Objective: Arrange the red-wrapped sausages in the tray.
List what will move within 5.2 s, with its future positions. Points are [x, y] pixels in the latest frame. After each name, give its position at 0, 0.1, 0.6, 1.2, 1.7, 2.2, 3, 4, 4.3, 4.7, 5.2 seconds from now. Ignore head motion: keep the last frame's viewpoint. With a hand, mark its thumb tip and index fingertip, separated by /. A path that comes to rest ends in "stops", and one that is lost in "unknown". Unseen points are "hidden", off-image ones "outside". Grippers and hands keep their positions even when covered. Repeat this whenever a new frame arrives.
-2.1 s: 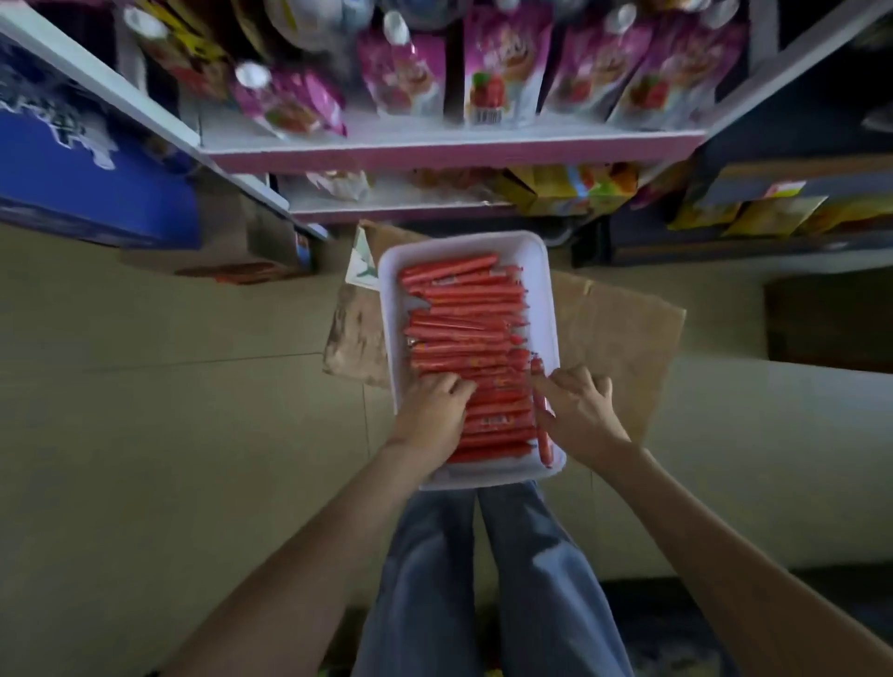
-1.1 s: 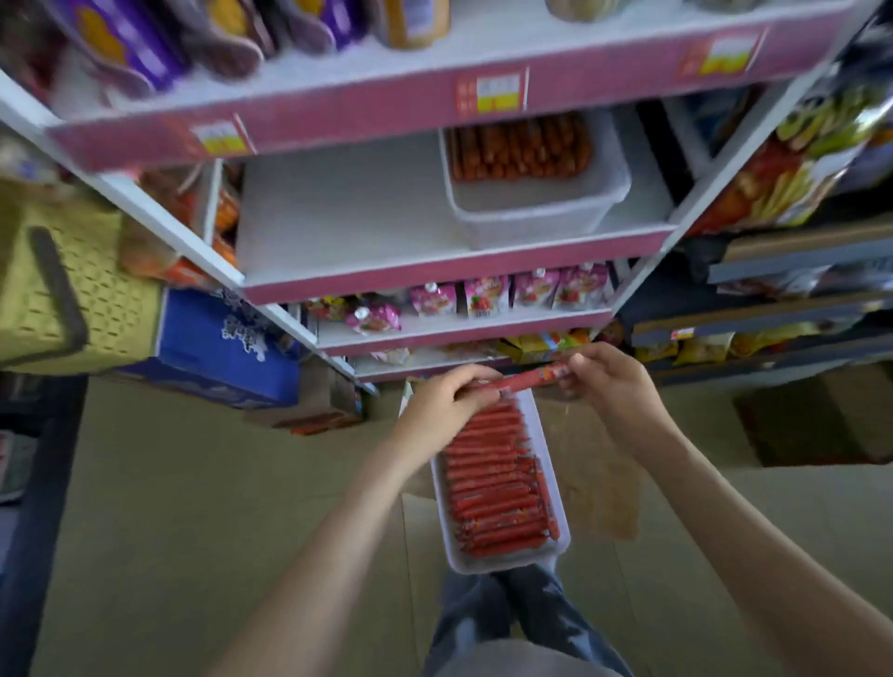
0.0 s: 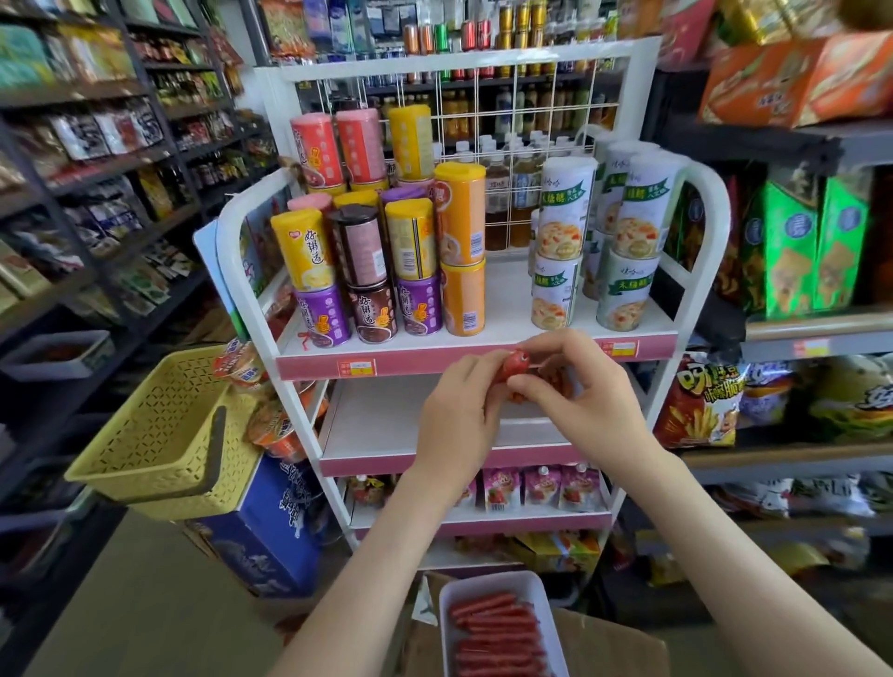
red-wrapped sausage: [516, 367] [522, 367] [557, 362] [562, 378] [543, 388] [515, 429] outside outside stops
red-wrapped sausage: hidden hidden hidden hidden hidden hidden hidden [519, 539] [532, 423] [538, 370] [549, 389]
left hand: [505, 377]/[509, 349] [513, 376]/[514, 348] [530, 374]/[527, 350] [555, 381]/[553, 358] [519, 403]/[520, 384] [526, 430]/[517, 412] outside [498, 544]/[494, 540] [537, 439]/[544, 418] [538, 378]/[543, 325] [522, 353]/[546, 372]
right hand: [513, 377]/[521, 357] [520, 371]/[524, 353] [613, 358]/[605, 364] [556, 386]/[564, 366] [599, 375]/[595, 353] [522, 441]/[511, 400] [549, 674]/[546, 658] [551, 541]/[548, 529] [536, 422]/[546, 415] [533, 385]/[532, 332] [534, 394]/[520, 371]

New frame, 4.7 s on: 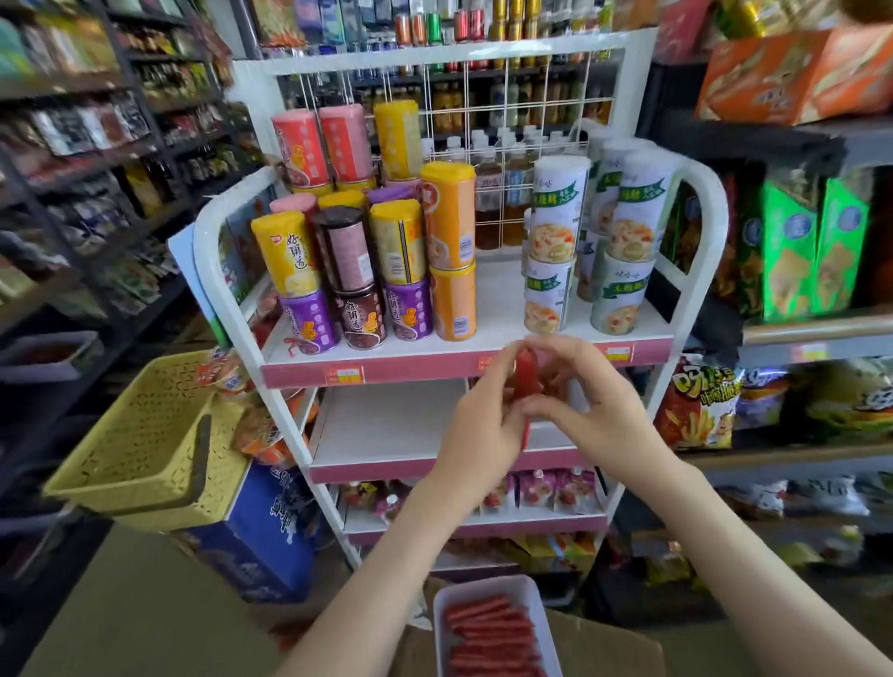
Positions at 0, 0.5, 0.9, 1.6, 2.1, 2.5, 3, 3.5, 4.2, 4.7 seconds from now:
red-wrapped sausage: [526, 391] [539, 410] [521, 395] [509, 419] [486, 450] [497, 502] outside outside outside outside
red-wrapped sausage: hidden hidden hidden hidden hidden hidden hidden hidden [512, 550] [499, 398]
left hand: [529, 391]/[533, 336] [511, 365]/[536, 385] [524, 396]/[522, 371] [486, 423]/[472, 386] [484, 438]/[492, 421] [491, 496]/[503, 502] outside outside [493, 553]/[498, 540] [461, 405]/[466, 390]
right hand: [523, 399]/[521, 347] [523, 410]/[509, 387] [523, 403]/[508, 376] [510, 421]/[513, 397] [494, 482]/[499, 404] [513, 530]/[489, 504] [548, 675]/[556, 668] outside [554, 545]/[544, 534] [570, 385]/[573, 404]

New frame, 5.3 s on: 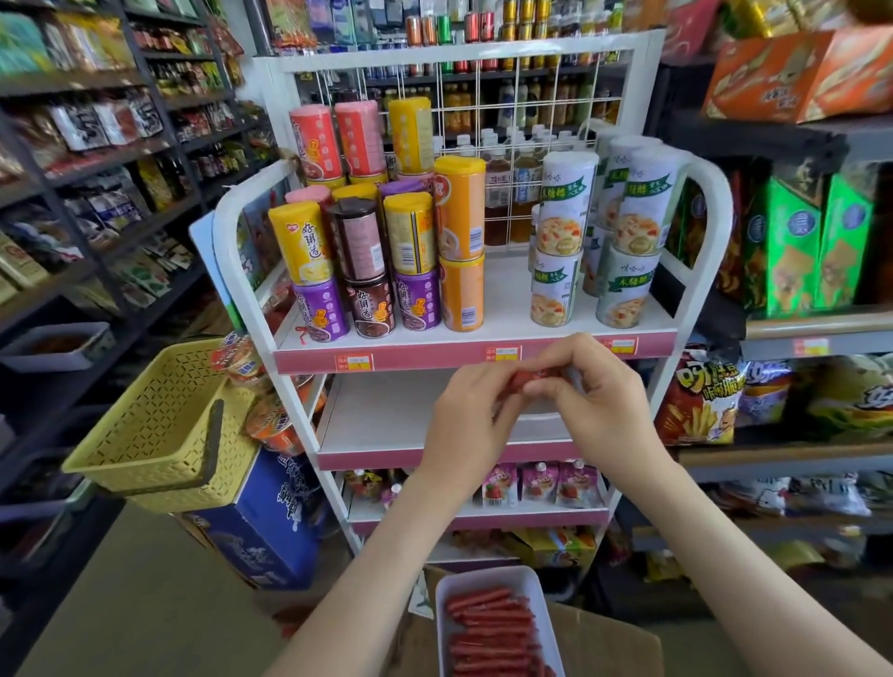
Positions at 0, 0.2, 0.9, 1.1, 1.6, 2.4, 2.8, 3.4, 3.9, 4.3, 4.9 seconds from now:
red-wrapped sausage: [527, 378] [529, 377] [510, 386] [511, 389] [489, 418] outside outside outside outside outside [530, 608]
red-wrapped sausage: hidden hidden hidden hidden hidden hidden outside [483, 650] [480, 626] [475, 649] [492, 611]
left hand: [529, 383]/[530, 362] [519, 392]/[508, 381] [506, 390]/[510, 367] [501, 389]/[508, 370] [496, 407]/[480, 382] outside outside [464, 656]/[468, 652] [458, 628]/[464, 647] [452, 651]/[460, 666] [463, 618]/[472, 628]
right hand: [532, 379]/[530, 369] [569, 355]/[576, 345] [497, 398]/[497, 367] [499, 393]/[499, 379] [497, 454]/[498, 388] outside outside outside/[539, 670] outside outside [525, 617]/[525, 582]

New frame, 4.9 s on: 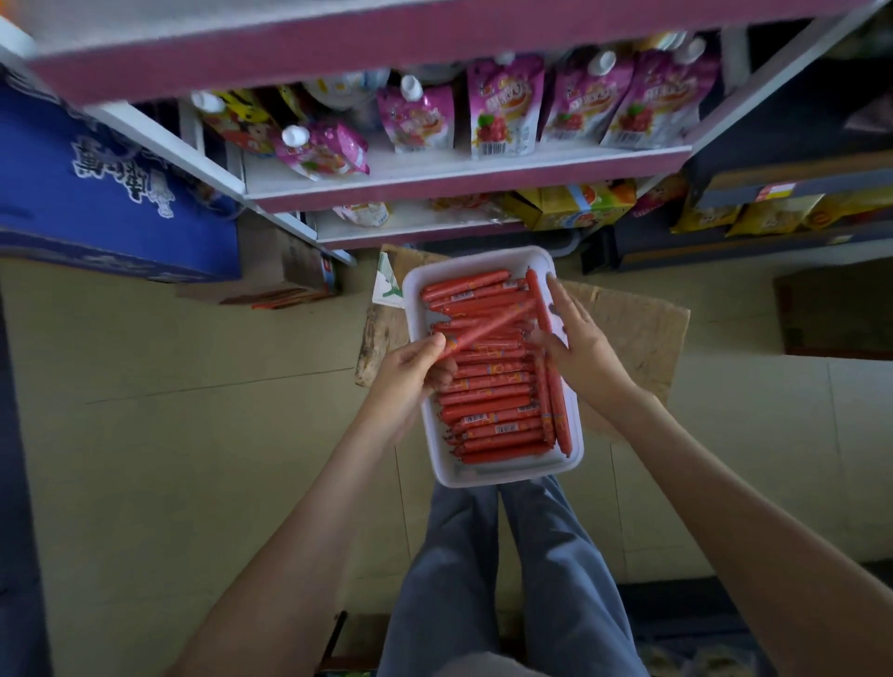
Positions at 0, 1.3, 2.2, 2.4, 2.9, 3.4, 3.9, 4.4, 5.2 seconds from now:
red-wrapped sausage: [486, 328] hidden hidden hidden hidden hidden [616, 332] hidden hidden

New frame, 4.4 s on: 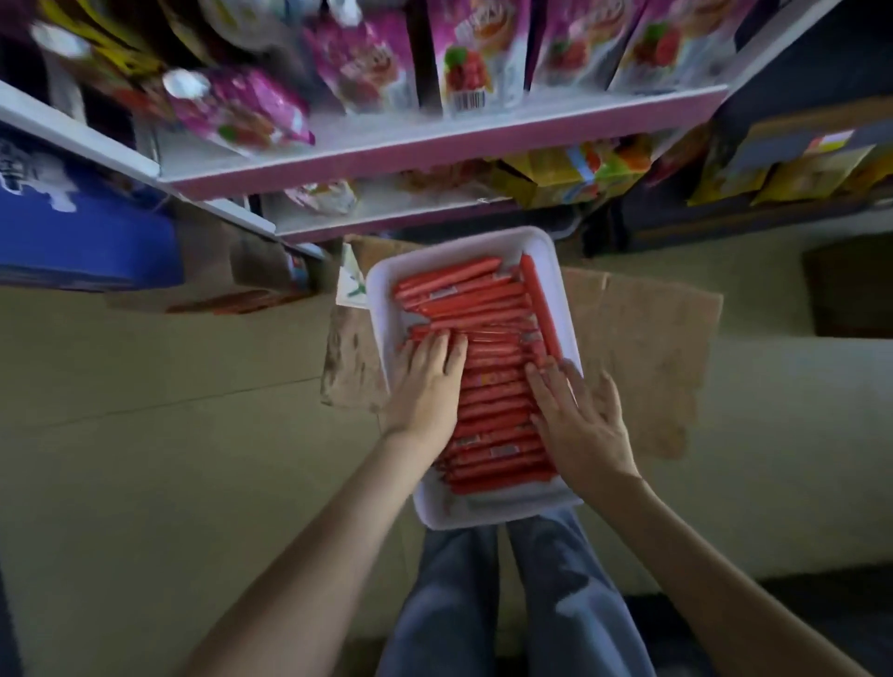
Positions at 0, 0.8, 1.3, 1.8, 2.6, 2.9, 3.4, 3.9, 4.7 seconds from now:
red-wrapped sausage: hidden [562, 304] hidden hidden hidden hidden hidden hidden [607, 392]
left hand: [442, 369]/[456, 324] [519, 335]/[528, 268] unknown
right hand: [543, 413]/[541, 371] [638, 280]/[634, 273] unknown

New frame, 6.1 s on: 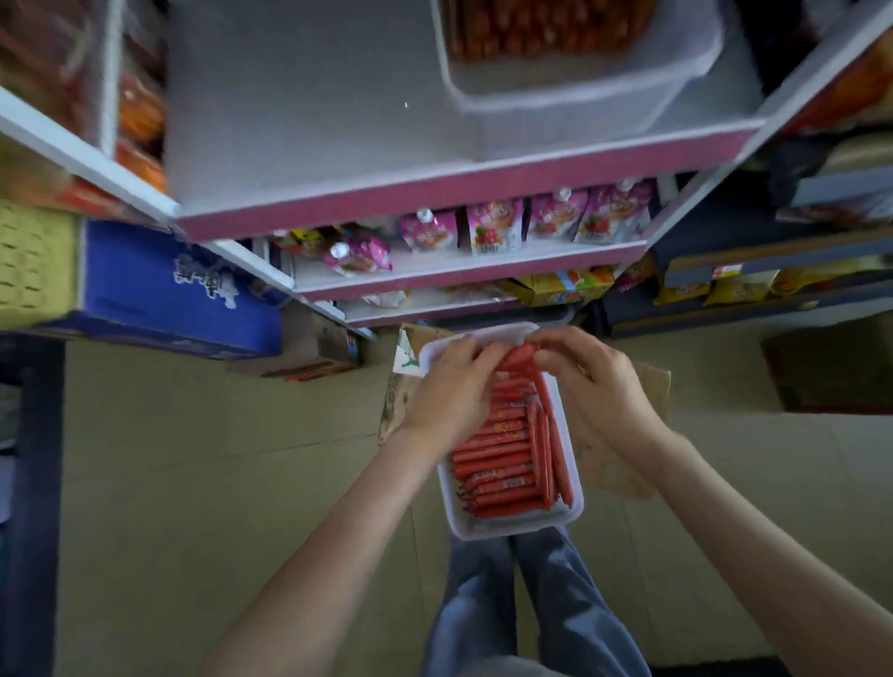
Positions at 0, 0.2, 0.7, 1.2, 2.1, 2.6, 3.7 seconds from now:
red-wrapped sausage: [513, 357] [543, 281] hidden hidden hidden hidden [546, 420]
left hand: [498, 370]/[513, 335] [519, 301]/[521, 255] unknown
right hand: [538, 352]/[527, 335] [593, 253]/[596, 263] unknown

